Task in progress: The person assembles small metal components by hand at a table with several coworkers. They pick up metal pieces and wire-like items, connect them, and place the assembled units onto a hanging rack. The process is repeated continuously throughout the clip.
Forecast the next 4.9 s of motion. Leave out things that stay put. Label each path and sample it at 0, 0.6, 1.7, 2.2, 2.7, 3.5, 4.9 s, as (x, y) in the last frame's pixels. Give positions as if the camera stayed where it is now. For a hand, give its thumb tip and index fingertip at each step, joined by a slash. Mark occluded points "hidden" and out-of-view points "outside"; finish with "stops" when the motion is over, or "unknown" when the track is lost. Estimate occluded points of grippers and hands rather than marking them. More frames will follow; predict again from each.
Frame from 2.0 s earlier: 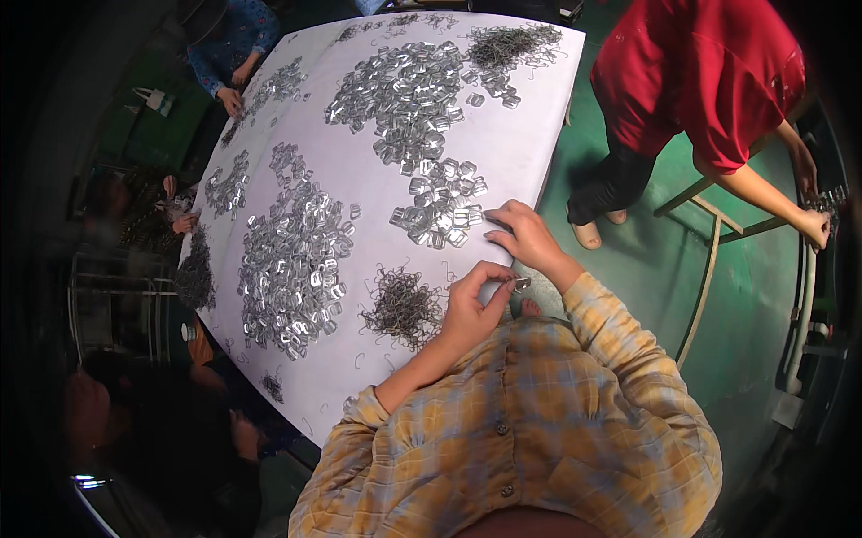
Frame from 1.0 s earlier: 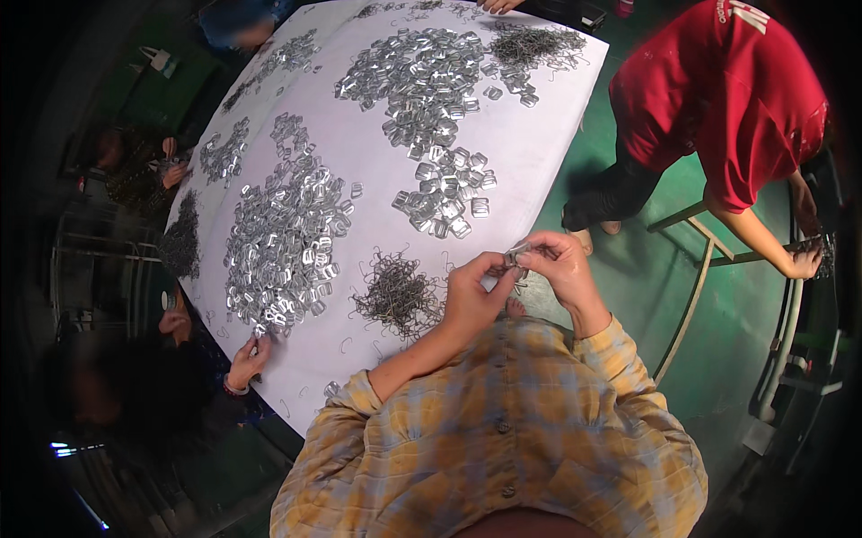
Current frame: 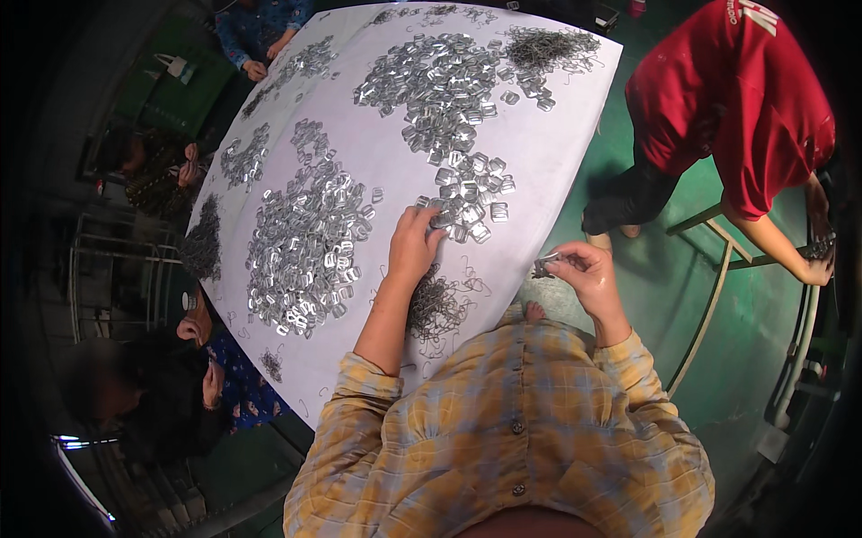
chain of linked metal plates and hooks: (543, 266) (540, 269) (537, 268) (533, 271) (530, 283) (529, 278) (536, 266)
slotted silver metal plate: (500, 211) (500, 211) (500, 211) (500, 211) (500, 211) (537, 249) hidden
thin wire hook: hidden (456, 238) hidden (522, 262) hidden hidden hidden
left hand: (440, 224)/(437, 216) (455, 242)/(453, 235) (444, 236)/(443, 236) (520, 269)/(518, 263) (517, 278)/(519, 272) (524, 272)/(523, 263) (408, 300)/(409, 280)
right hand: (549, 265)/(549, 256) (545, 269)/(545, 261) (541, 270)/(541, 262) (533, 270)/(533, 265) (515, 229)/(517, 216) (543, 250)/(544, 234) (547, 264)/(550, 251)

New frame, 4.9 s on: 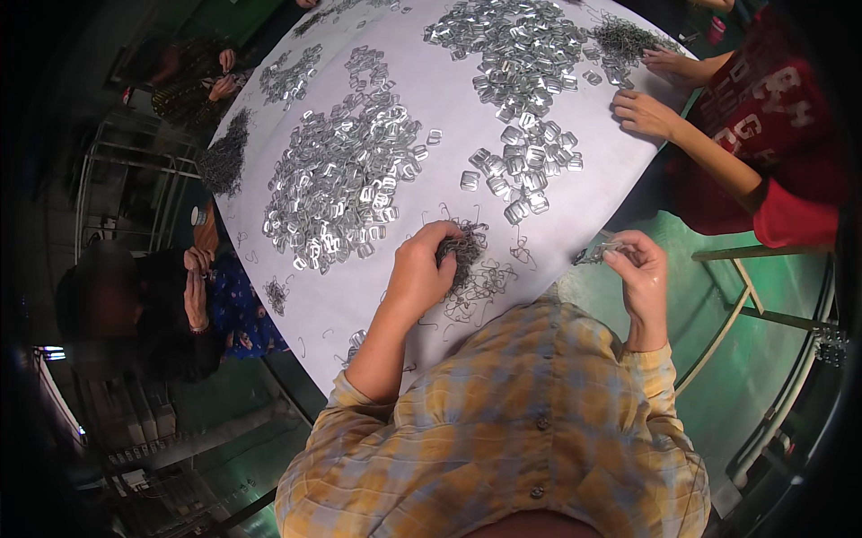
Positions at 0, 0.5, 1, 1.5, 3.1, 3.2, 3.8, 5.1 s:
chain of linked metal plates and hooks: (593, 253) (589, 256) (584, 259) (574, 265) (558, 285) (557, 284) (560, 279) (580, 257)
slotted silver metal plate: (537, 202) (537, 202) (537, 202) (537, 202) (536, 198) (535, 198) (563, 247) hidden
left hand: (449, 256)/(455, 234) (486, 245)/(494, 234) (497, 239)/(496, 235) (509, 243)/(511, 238) (547, 277)/(548, 272) (546, 277)/(547, 272) (550, 267)/(547, 264) (461, 220)/(467, 215)
right hand: (605, 254)/(610, 242) (601, 259)/(604, 246) (589, 260)/(592, 246) (576, 265)/(573, 251) (535, 210)/(540, 191) (535, 211)/(539, 191) (565, 248)/(577, 238) (588, 259)/(595, 250)

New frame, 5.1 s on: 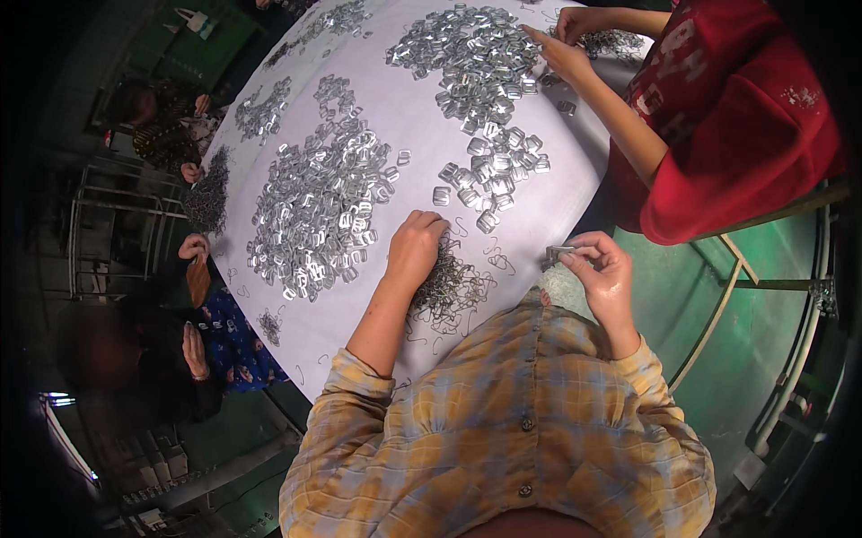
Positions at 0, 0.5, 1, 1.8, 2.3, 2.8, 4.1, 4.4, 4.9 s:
chain of linked metal plates and hooks: (555, 256) (551, 263) (546, 267) (526, 284) (523, 277) (538, 267) (563, 255) (559, 263) (547, 268)
slotted silver metal plate: (488, 222) (488, 222) (488, 222) (487, 221) (521, 230) (540, 244) hidden hidden hidden
thin wire hook: hidden (478, 224) (537, 256) hidden hidden hidden hidden hidden hidden
thin wire hook: hidden hidden hidden hidden hidden hidden (479, 219) (546, 258) (539, 262)
left hand: (438, 235)/(443, 229) (474, 230)/(476, 223) (528, 259)/(530, 253) (512, 276)/(511, 270) (513, 262)/(511, 258) (529, 263)/(527, 257) (473, 221)/(473, 221) (540, 263)/(541, 255) (527, 265)/(530, 258)
right hand: (562, 257)/(569, 246) (555, 262)/(562, 253) (547, 267)/(551, 256) (493, 229)/(493, 212) (523, 235)/(518, 226) (545, 250)/(538, 229) (571, 259)/(566, 234) (569, 264)/(562, 235) (555, 267)/(553, 233)

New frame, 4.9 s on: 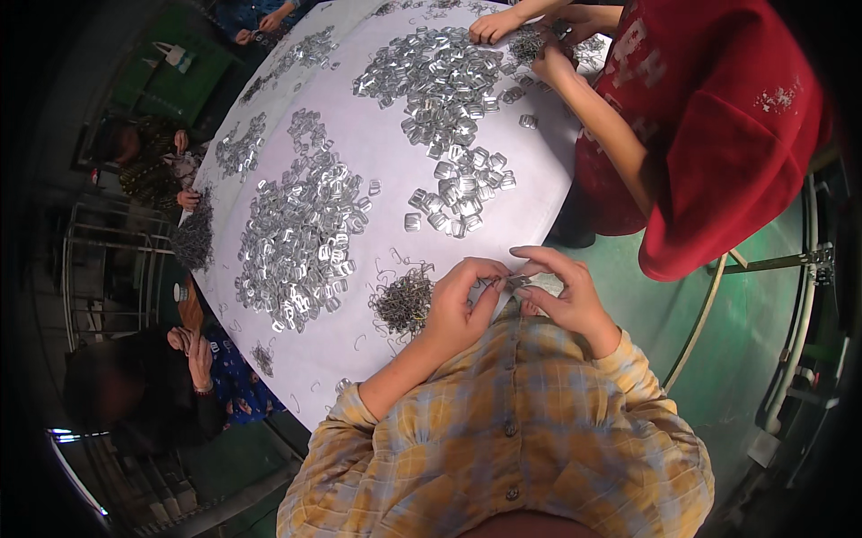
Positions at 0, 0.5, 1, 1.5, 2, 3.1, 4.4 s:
chain of linked metal plates and hooks: (516, 284) (516, 304) (516, 286) (518, 266) (530, 277) (529, 282) (518, 286)
slotted silver metal plate: (471, 223) (472, 219) (517, 247) (520, 258) hidden hidden hidden
thin wire hook: hidden hidden hidden hidden hidden (390, 291) (509, 281)
left hand: (496, 283)/(498, 276) (496, 299)/(500, 291) (506, 278)/(503, 273) (512, 271)/(509, 263) (516, 280)/(516, 269) (382, 297)/(384, 285) (503, 293)/(504, 286)
right hand: (524, 281)/(519, 249) (477, 215)/(474, 197) (519, 249)/(518, 223) (523, 262)/(526, 242) (538, 273)/(542, 260) (545, 279)/(549, 271) (527, 285)/(524, 264)

